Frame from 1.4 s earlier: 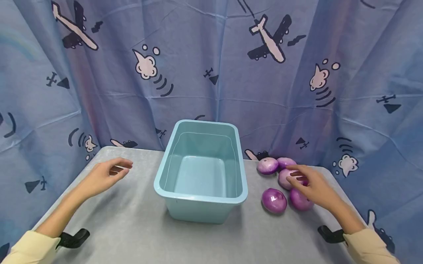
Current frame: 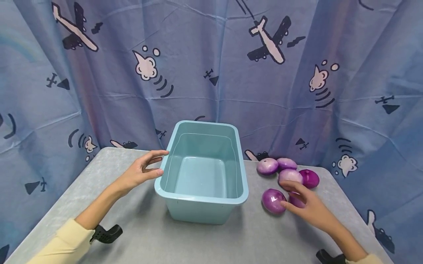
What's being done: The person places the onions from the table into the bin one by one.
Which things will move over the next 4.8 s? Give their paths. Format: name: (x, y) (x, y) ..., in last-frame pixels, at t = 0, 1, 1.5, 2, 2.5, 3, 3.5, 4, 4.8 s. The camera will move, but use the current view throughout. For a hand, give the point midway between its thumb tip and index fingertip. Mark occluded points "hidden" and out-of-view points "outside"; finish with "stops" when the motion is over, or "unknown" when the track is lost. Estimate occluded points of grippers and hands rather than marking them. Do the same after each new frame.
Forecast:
purple onion: (273, 201) (273, 201) (273, 201) (273, 198) (283, 176) (260, 157) (234, 156) (208, 195) (208, 195)
right hand: (286, 192) (278, 197) (276, 197) (276, 194) (287, 173) (267, 155) (239, 154) (252, 154) (297, 172)

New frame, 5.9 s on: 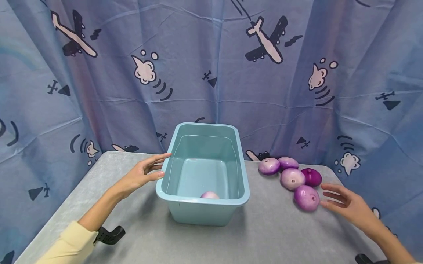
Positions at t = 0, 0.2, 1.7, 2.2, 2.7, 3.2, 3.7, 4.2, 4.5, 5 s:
purple onion: (307, 198) (307, 198) (305, 198) (307, 198) (313, 185) (298, 170) (282, 160) (265, 151) (252, 147) (239, 145)
right hand: (326, 192) (325, 193) (312, 194) (315, 193) (322, 182) (308, 168) (292, 157) (276, 149) (262, 145) (249, 144)

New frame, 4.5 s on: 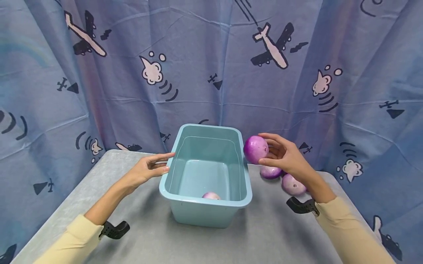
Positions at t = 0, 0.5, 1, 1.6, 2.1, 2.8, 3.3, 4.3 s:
purple onion: (256, 150) (243, 147) (229, 160) (211, 186) stops
right hand: (266, 148) (253, 146) (249, 146) (270, 158) (285, 163) (318, 172) (326, 177) (318, 178)

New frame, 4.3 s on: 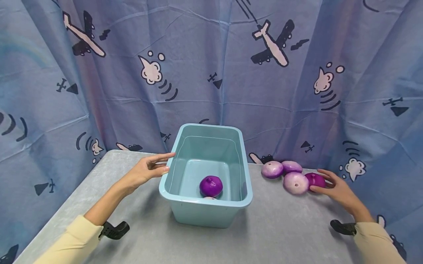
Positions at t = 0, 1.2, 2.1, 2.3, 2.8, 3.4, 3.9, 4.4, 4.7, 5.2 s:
dark magenta onion: (315, 182) (318, 175) (304, 162) (298, 160) (283, 154) (262, 144) (245, 140) (226, 157) (220, 180) (220, 180)
right hand: (320, 178) (325, 171) (313, 160) (308, 158) (293, 151) (273, 141) (255, 138) (244, 139) (257, 141) (279, 151)

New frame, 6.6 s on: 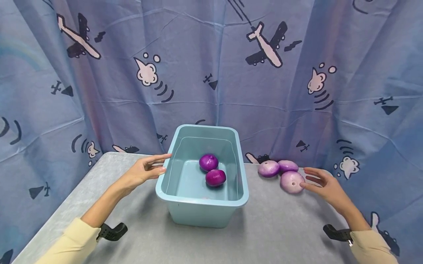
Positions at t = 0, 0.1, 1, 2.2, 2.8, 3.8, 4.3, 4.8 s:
pale purple onion: (292, 182) (292, 182) (290, 182) (300, 176) (295, 167) (273, 153) (260, 145) (240, 142)
right hand: (309, 176) (308, 177) (298, 178) (309, 173) (305, 164) (283, 150) (269, 142) (249, 139)

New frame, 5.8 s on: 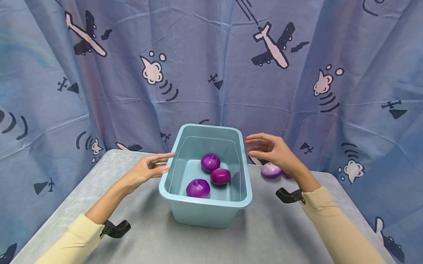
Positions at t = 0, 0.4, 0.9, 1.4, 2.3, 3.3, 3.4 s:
right hand: (255, 147) (274, 154) (292, 159) (306, 168) (301, 169) stops

